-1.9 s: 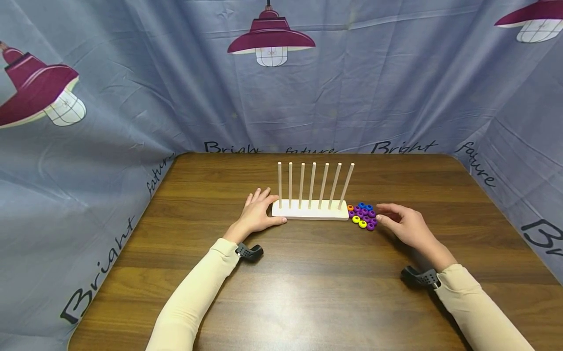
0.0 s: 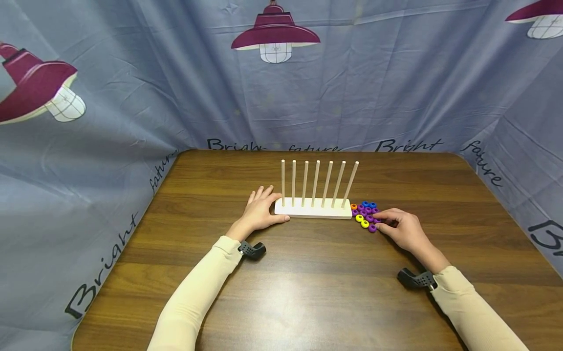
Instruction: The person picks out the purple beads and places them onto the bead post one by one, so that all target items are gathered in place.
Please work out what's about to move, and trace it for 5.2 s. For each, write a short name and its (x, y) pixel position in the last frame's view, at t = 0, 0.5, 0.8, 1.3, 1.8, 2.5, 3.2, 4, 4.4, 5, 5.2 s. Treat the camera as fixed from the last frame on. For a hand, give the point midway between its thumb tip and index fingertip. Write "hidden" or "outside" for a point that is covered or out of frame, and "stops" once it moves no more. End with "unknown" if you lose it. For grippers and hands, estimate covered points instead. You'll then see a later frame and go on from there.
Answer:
purple bead: (376, 221) (376, 221) (376, 220) (378, 218) (378, 218) (377, 205) (373, 177) (366, 158) (361, 158) stops
right hand: (382, 222) (382, 221) (382, 221) (383, 218) (383, 218) (383, 206) (377, 178) (369, 159) (365, 159) stops

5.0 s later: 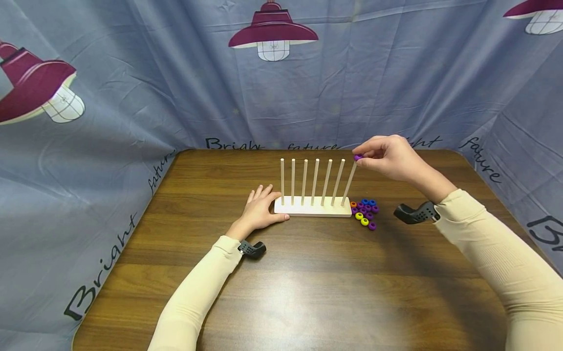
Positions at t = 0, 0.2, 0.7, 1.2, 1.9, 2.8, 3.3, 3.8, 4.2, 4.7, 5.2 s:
purple bead: (358, 157) (358, 157) (356, 162) (355, 162) (354, 163) (342, 203) stops
right hand: (363, 159) (362, 159) (361, 163) (359, 164) (359, 165) (361, 166) (366, 169) (374, 179) (381, 189) (383, 201) (383, 206)

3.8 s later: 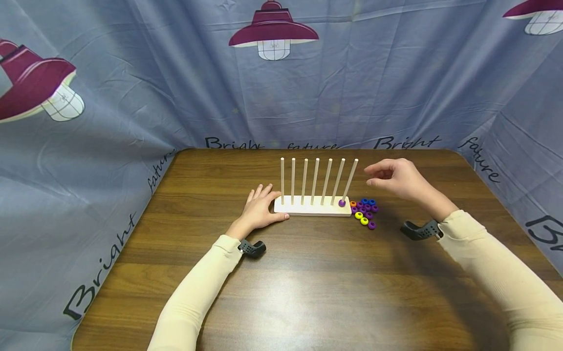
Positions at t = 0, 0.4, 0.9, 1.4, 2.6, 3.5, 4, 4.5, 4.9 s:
right hand: (374, 178) (380, 188) (383, 200) (383, 206) (380, 210) stops

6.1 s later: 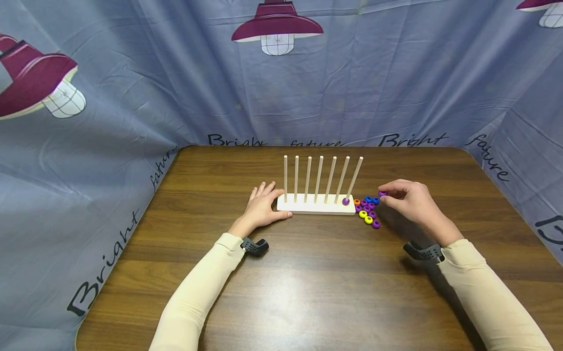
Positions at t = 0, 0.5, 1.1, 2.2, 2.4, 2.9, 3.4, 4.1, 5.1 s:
purple bead: (383, 194) (381, 178) (378, 156) (362, 154) (361, 155) (361, 156) (360, 157) (354, 176) (347, 198)
right hand: (387, 195) (385, 179) (382, 157) (367, 156) (367, 156) (367, 159) (367, 159) (367, 159) (377, 161)

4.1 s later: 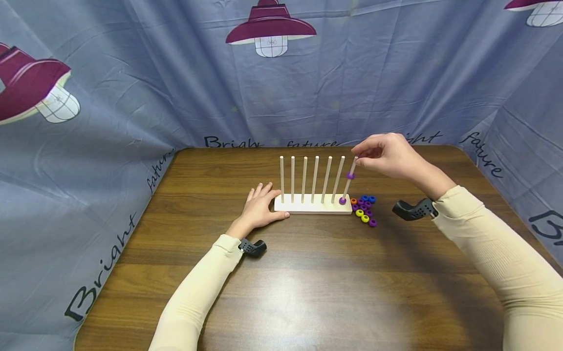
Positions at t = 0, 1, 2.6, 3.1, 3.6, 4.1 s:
purple bead: (350, 175) (343, 198) stops
right hand: (362, 158) (372, 160) (382, 198) (384, 215) (382, 222) (378, 222)

